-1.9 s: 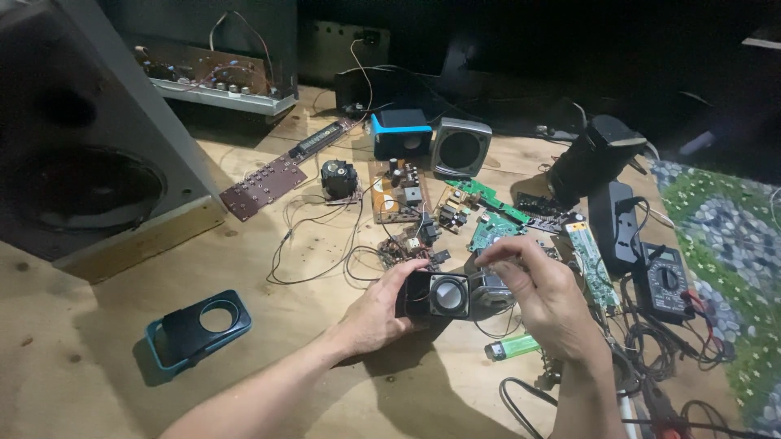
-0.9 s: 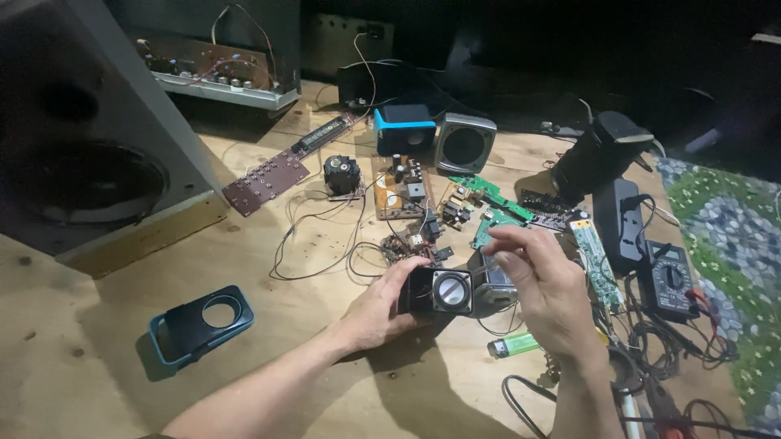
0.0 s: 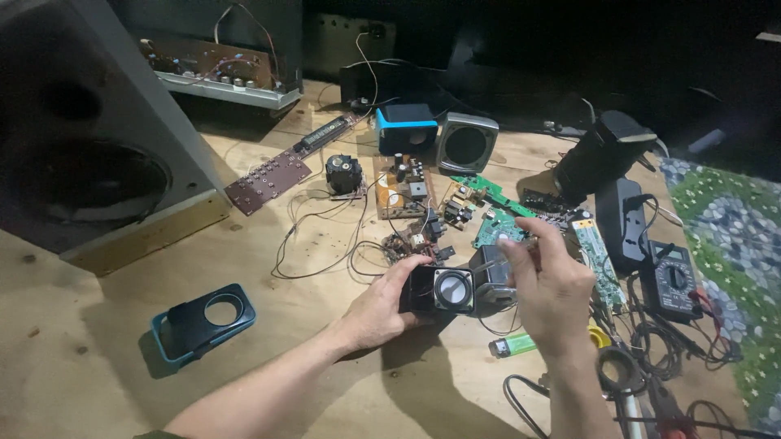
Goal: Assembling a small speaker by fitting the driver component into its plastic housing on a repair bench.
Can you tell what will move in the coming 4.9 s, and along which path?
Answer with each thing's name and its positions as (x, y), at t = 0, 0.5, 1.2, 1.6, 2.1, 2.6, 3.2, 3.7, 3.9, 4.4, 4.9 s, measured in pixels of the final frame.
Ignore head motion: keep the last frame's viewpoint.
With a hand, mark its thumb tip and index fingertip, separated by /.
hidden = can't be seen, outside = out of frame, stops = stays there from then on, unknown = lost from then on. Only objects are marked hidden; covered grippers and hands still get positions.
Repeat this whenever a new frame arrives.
thin clear-handled screwdriver: (500, 257) (503, 262) (495, 258) (492, 267) (479, 264) (477, 261) (479, 258) (480, 260) (481, 259) (469, 265) (459, 265)
right hand: (506, 245)/(515, 225) (502, 257)/(506, 215) (492, 256)/(504, 214) (502, 261)/(507, 230) (479, 266)/(483, 229) (480, 262)/(483, 227) (479, 258)/(485, 225) (481, 256)/(489, 223) (481, 256)/(488, 221) (466, 270)/(466, 231) (459, 270)/(460, 241)

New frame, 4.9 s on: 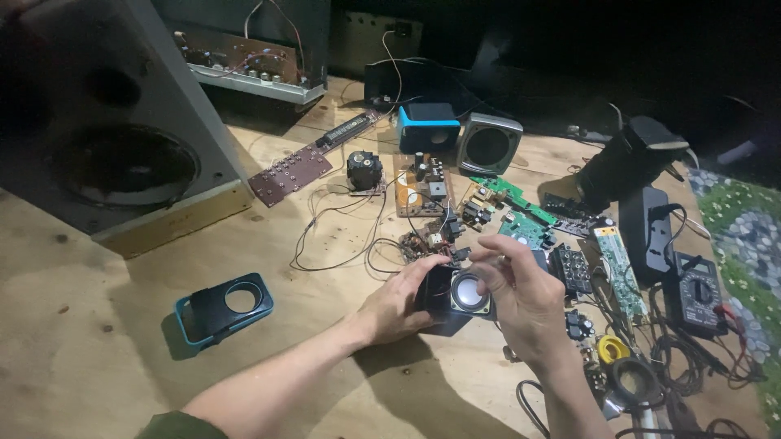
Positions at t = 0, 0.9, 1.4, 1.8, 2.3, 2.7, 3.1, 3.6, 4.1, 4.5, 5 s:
thin clear-handled screwdriver: (480, 265) (525, 291) (518, 291) (515, 293) (515, 293) (512, 296) (510, 298) (514, 291) (491, 291) (488, 292) (470, 303)
right hand: (480, 269)/(482, 241) (540, 277)/(532, 271) (527, 276)/(521, 274) (524, 280)/(516, 278) (524, 279)/(516, 277) (521, 286)/(513, 283) (516, 288)/(511, 277) (511, 275)/(517, 263) (503, 286)/(498, 269) (496, 288)/(492, 273) (482, 308)/(473, 292)

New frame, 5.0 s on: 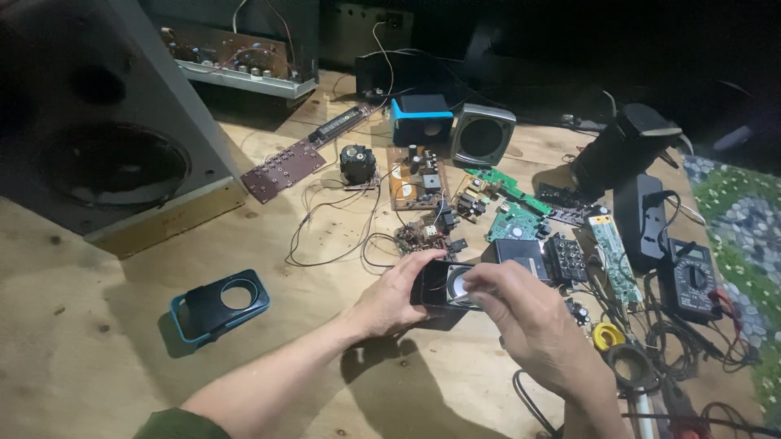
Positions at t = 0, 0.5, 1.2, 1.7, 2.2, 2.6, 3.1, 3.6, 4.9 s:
thin clear-handled screwdriver: (464, 294) (458, 296) (512, 277) (510, 268) (509, 268) (496, 267) (507, 259) stops
right hand: (476, 298)/(466, 283) (466, 304)/(460, 273) (530, 257)/(534, 232) (524, 256)/(528, 231) (520, 256)/(531, 230) (507, 276)/(499, 238) (512, 247)/(526, 241) (520, 243)/(535, 214) (516, 252)/(519, 226)

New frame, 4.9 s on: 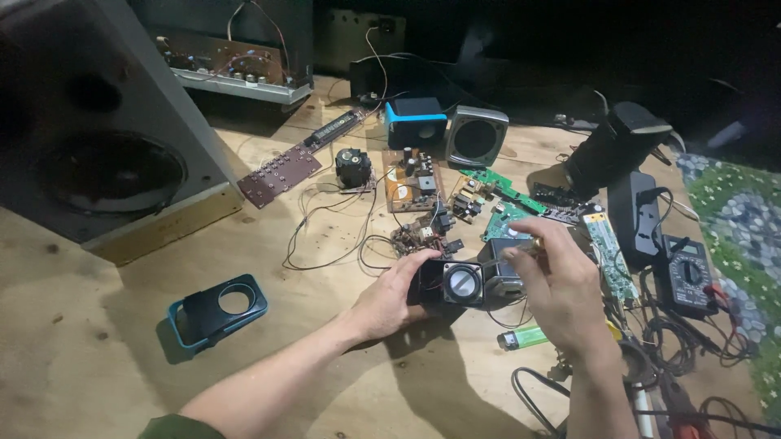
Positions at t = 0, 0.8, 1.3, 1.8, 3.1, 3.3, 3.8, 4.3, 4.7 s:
thin clear-handled screwdriver: (502, 259) (497, 259) (489, 255) (489, 254) (480, 257) (483, 255) (483, 257) (471, 262) (472, 263)
right hand: (509, 250)/(512, 225) (511, 256)/(521, 227) (490, 261)/(494, 233) (494, 253)/(504, 232) (483, 255)/(482, 229) (489, 247)/(496, 230) (485, 259)/(488, 238) (473, 265)/(466, 250) (474, 273)/(462, 238)

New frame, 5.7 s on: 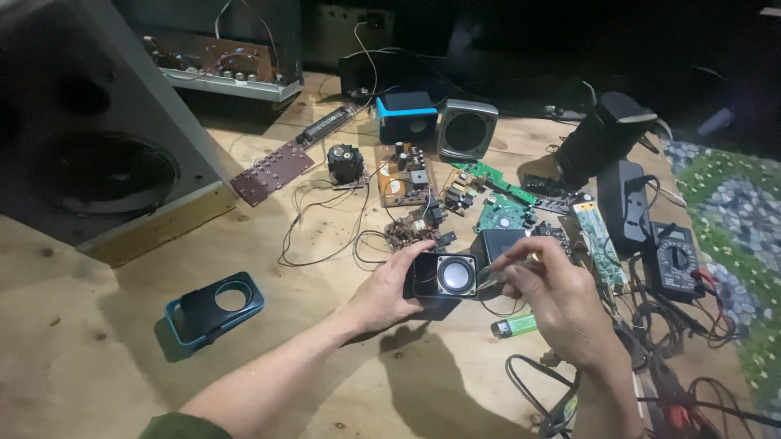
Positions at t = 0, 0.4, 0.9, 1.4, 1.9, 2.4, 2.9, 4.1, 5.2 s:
right hand: (514, 268)/(507, 260) (510, 267)/(503, 261) (509, 267)/(502, 263) (510, 275)/(495, 268) (518, 258)/(506, 257) (527, 261)/(512, 254) (530, 265)/(508, 263) (508, 259)/(519, 250) (495, 269)/(498, 247)

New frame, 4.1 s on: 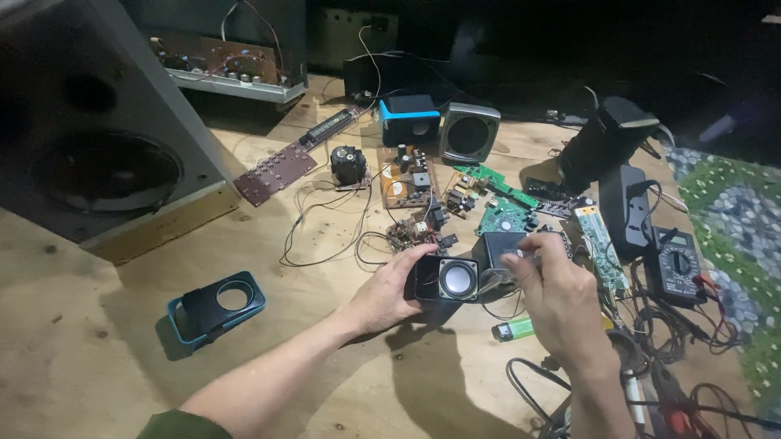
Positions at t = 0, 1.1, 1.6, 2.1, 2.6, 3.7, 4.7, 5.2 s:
thin clear-handled screwdriver: (509, 271) (499, 274) (504, 273) (505, 256) (504, 256) (502, 246) (488, 244) (490, 248)
right hand: (511, 261)/(521, 251) (497, 270)/(500, 249) (514, 257)/(518, 246) (522, 248)/(521, 240) (520, 248)/(523, 240) (509, 231)/(517, 228) (481, 223)/(500, 220) (496, 233)/(494, 199)

